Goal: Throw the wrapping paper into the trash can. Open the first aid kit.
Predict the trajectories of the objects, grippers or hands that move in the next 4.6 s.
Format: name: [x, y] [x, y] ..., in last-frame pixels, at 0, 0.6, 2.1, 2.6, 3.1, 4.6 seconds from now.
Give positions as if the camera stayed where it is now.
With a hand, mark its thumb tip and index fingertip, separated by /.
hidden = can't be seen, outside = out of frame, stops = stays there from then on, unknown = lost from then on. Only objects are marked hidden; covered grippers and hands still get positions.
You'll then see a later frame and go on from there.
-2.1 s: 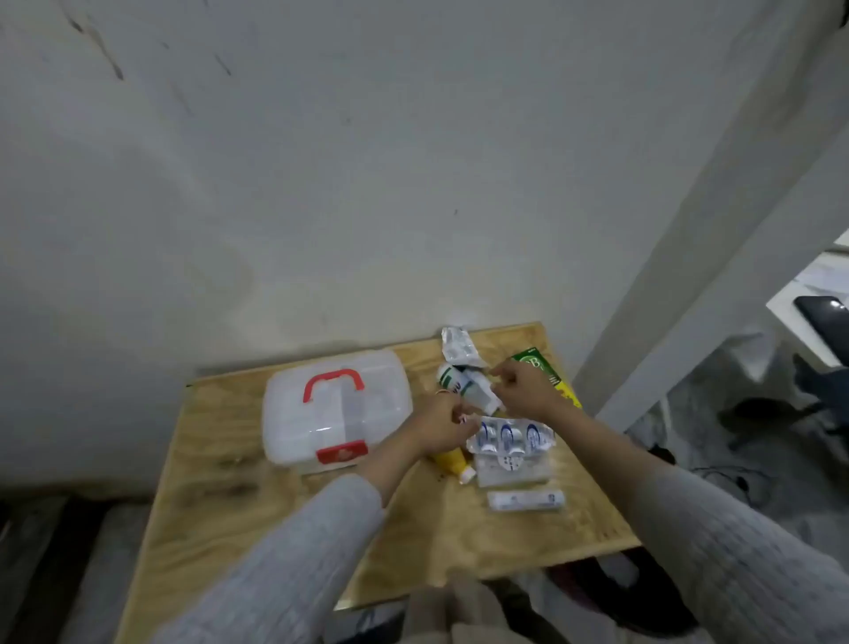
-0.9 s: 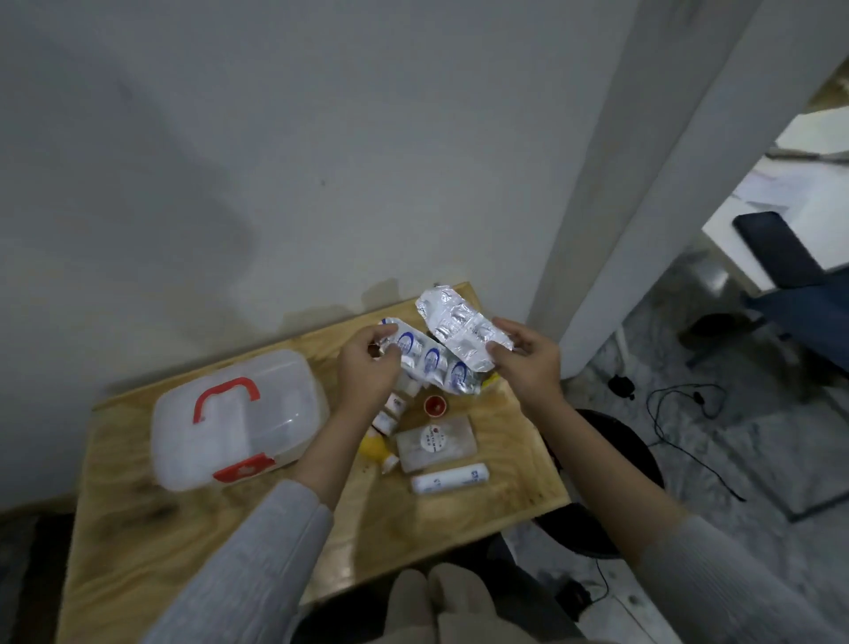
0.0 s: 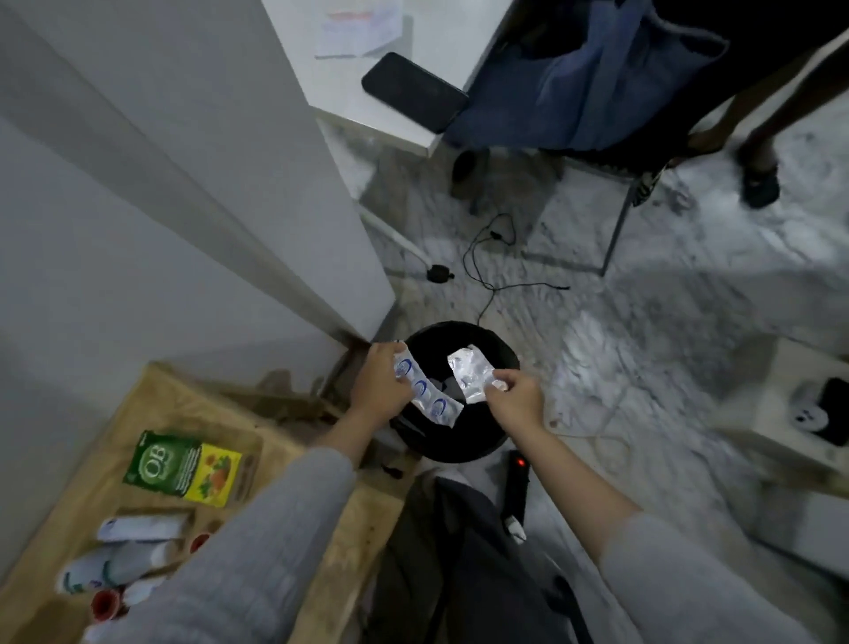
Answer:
silver foil blister wrapper: [472, 373] [464, 401] hidden hidden hidden hidden
left hand: [407, 383]/[404, 357] [425, 405]/[410, 381] outside outside outside outside
right hand: [488, 387]/[489, 374] [476, 408]/[479, 396] outside outside outside [89, 624]/[69, 604]

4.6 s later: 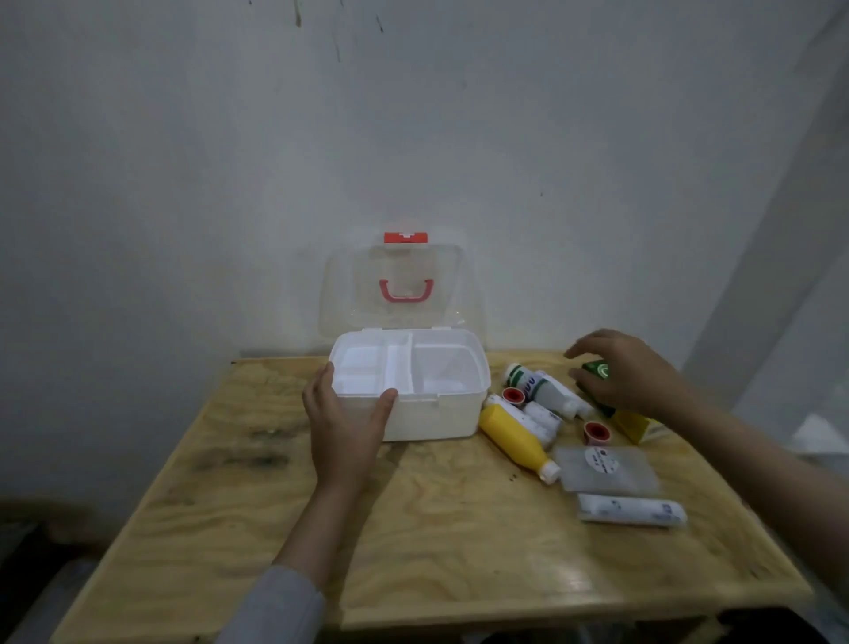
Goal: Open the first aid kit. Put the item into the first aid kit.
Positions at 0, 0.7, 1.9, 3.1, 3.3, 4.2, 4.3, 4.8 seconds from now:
green and yellow medicine box: [624, 405] [637, 399] [436, 375] [429, 379] stops
clear flat case with round sticker: [605, 469] [605, 469] [605, 469] [605, 469] [605, 469] [609, 423] [595, 397] [447, 355]
left hand: [391, 391]/[329, 362] [392, 394]/[333, 365] [391, 393]/[335, 362] [386, 396]/[333, 365] [387, 396]/[333, 365] [390, 395]/[338, 367] [393, 395]/[341, 365] [388, 378]/[333, 341]
right hand: [570, 372]/[567, 358] [642, 411]/[648, 398] [437, 378]/[429, 364] [558, 370]/[552, 356] [597, 415]/[597, 400] [634, 443]/[632, 403] [620, 418]/[621, 378] [459, 355]/[475, 329]

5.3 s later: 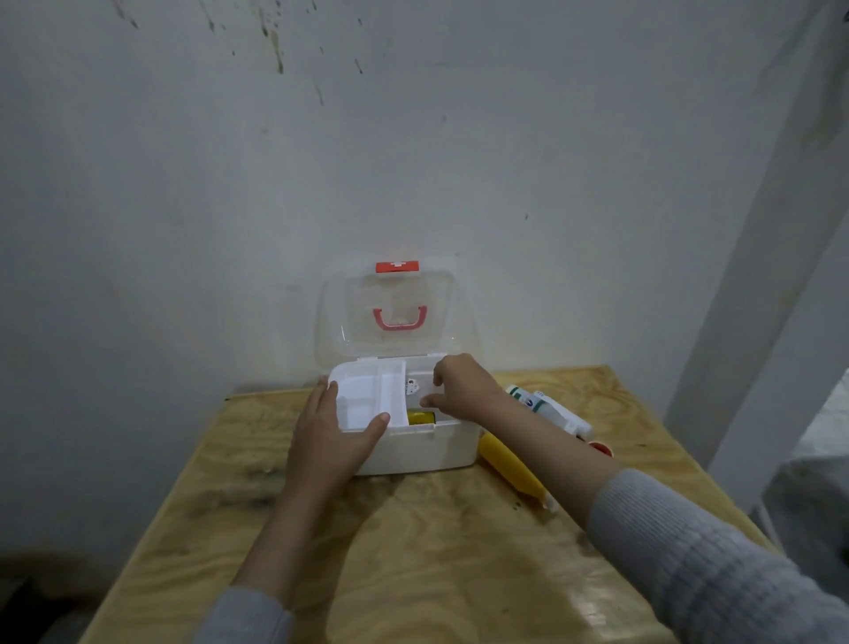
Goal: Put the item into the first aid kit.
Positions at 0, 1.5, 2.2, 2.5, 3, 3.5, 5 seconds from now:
yellow bottle with white cap: [512, 470] [515, 463] [456, 396] [431, 408] stops
long white wrapped gauze roll: [648, 548] [648, 548] [648, 548] [648, 548] [648, 548] [648, 548] [626, 479]
long white wrapped gauze roll: [564, 413] [564, 413] [564, 413] [564, 413] [564, 413] [560, 412] [612, 446]
right hand: [418, 400]/[437, 383] [549, 492]/[542, 477] [485, 376]/[484, 360] [432, 398]/[433, 388] [548, 401]/[545, 394] [579, 433]/[580, 427] [636, 501]/[636, 468]

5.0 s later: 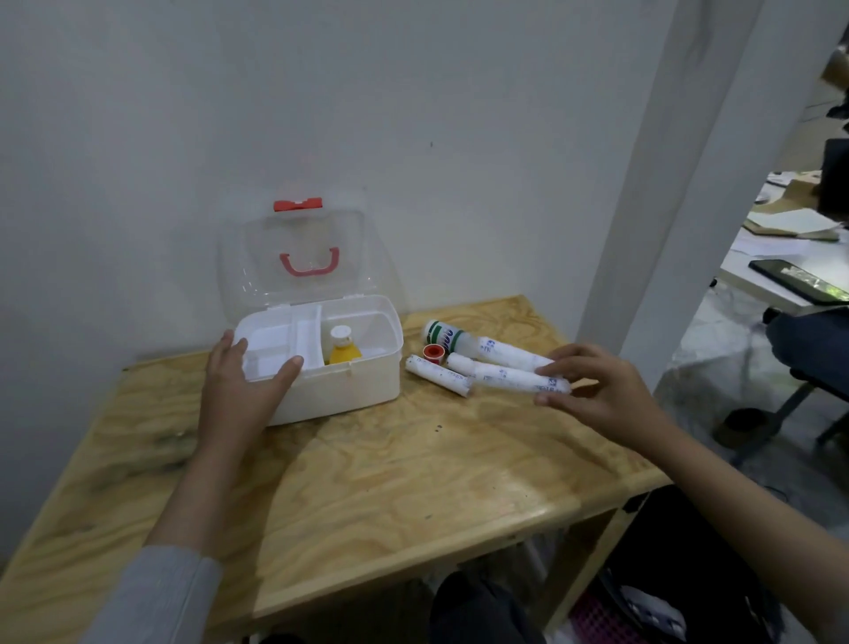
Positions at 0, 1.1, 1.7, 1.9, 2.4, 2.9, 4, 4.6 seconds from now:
long white wrapped gauze roll: [520, 380] [376, 324] [378, 324] [378, 324] [378, 324] hidden hidden hidden
long white wrapped gauze roll: [515, 356] [366, 322] [368, 321] [368, 321] [368, 321] hidden hidden hidden
white bottle with green label: [454, 340] [454, 340] [454, 340] [454, 338] [453, 286] [378, 327] [373, 333] [373, 333]
long white wrapped gauze roll: [439, 376] [439, 376] [439, 376] [439, 376] [439, 376] [439, 376] [437, 373] [397, 279]
right hand: [535, 401]/[536, 373] [396, 304]/[386, 287] [490, 354]/[490, 342] [483, 354]/[481, 344] [489, 286]/[490, 278] [381, 301]/[378, 292] [457, 384]/[457, 378] [427, 287]/[424, 276]

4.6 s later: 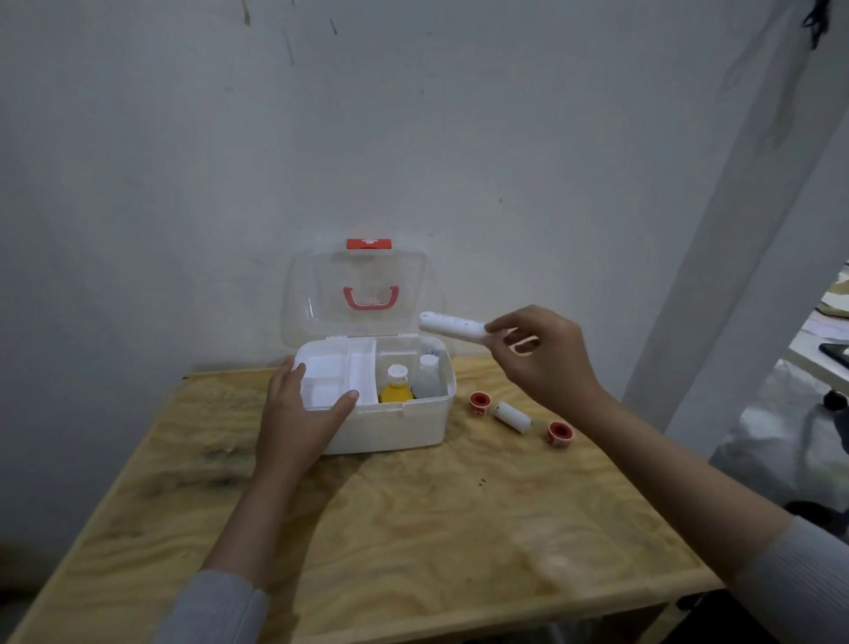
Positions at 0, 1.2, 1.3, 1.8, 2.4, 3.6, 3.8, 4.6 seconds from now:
long white wrapped gauze roll: [458, 328] [359, 371] stops
small red tape roll: [561, 433] [561, 433] [561, 433] [557, 433] hidden hidden hidden [333, 359]
small red tape roll: [479, 402] [479, 402] [479, 402] [479, 402] [478, 400] [321, 359] [307, 368] [309, 365]
right hand: [489, 340]/[488, 330] [539, 400]/[537, 394] [553, 424]/[554, 422] [549, 437]/[541, 430] [473, 413]/[475, 401] [312, 366]/[319, 354] [316, 366]/[316, 356] [494, 384]/[490, 372]

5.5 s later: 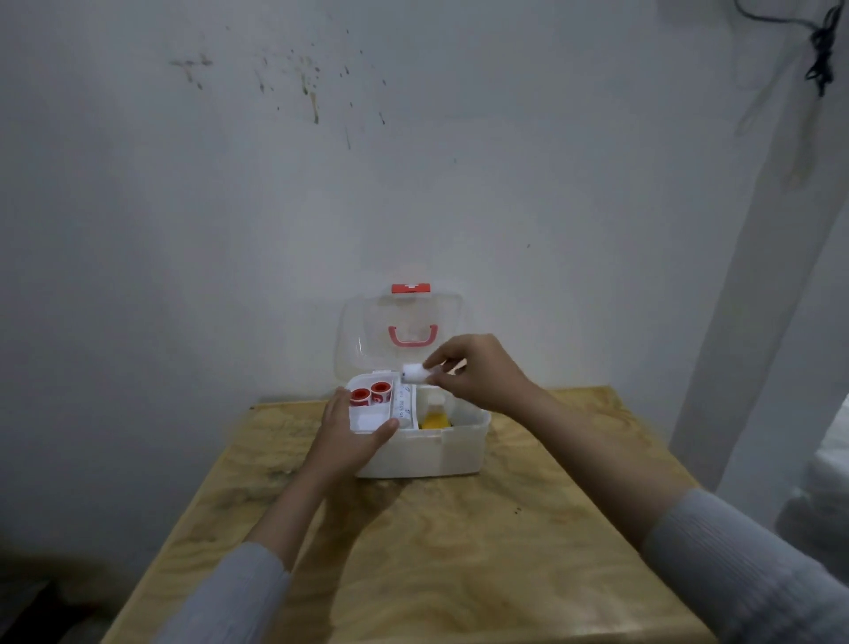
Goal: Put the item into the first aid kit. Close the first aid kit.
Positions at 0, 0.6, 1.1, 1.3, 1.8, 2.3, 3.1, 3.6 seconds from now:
white first aid kit with clear lid and red handle: [417, 410] [417, 410] [417, 411] [414, 410] [406, 410] [411, 419] [411, 418] [411, 386]
short white bandage roll: [421, 373] [365, 417] stops
left hand: [397, 418]/[350, 384] [369, 422]/[345, 392] [369, 423]/[347, 390] [367, 424]/[346, 390] [371, 427]/[304, 385] [387, 449]/[354, 393] [392, 439]/[356, 394] [396, 403]/[367, 365]
right hand: [430, 373]/[426, 364] [373, 388]/[369, 377] [415, 311]/[425, 279] [408, 300]/[416, 279] [419, 392]/[425, 362] [416, 453]/[426, 405] [425, 433]/[431, 400] [419, 403]/[426, 375]

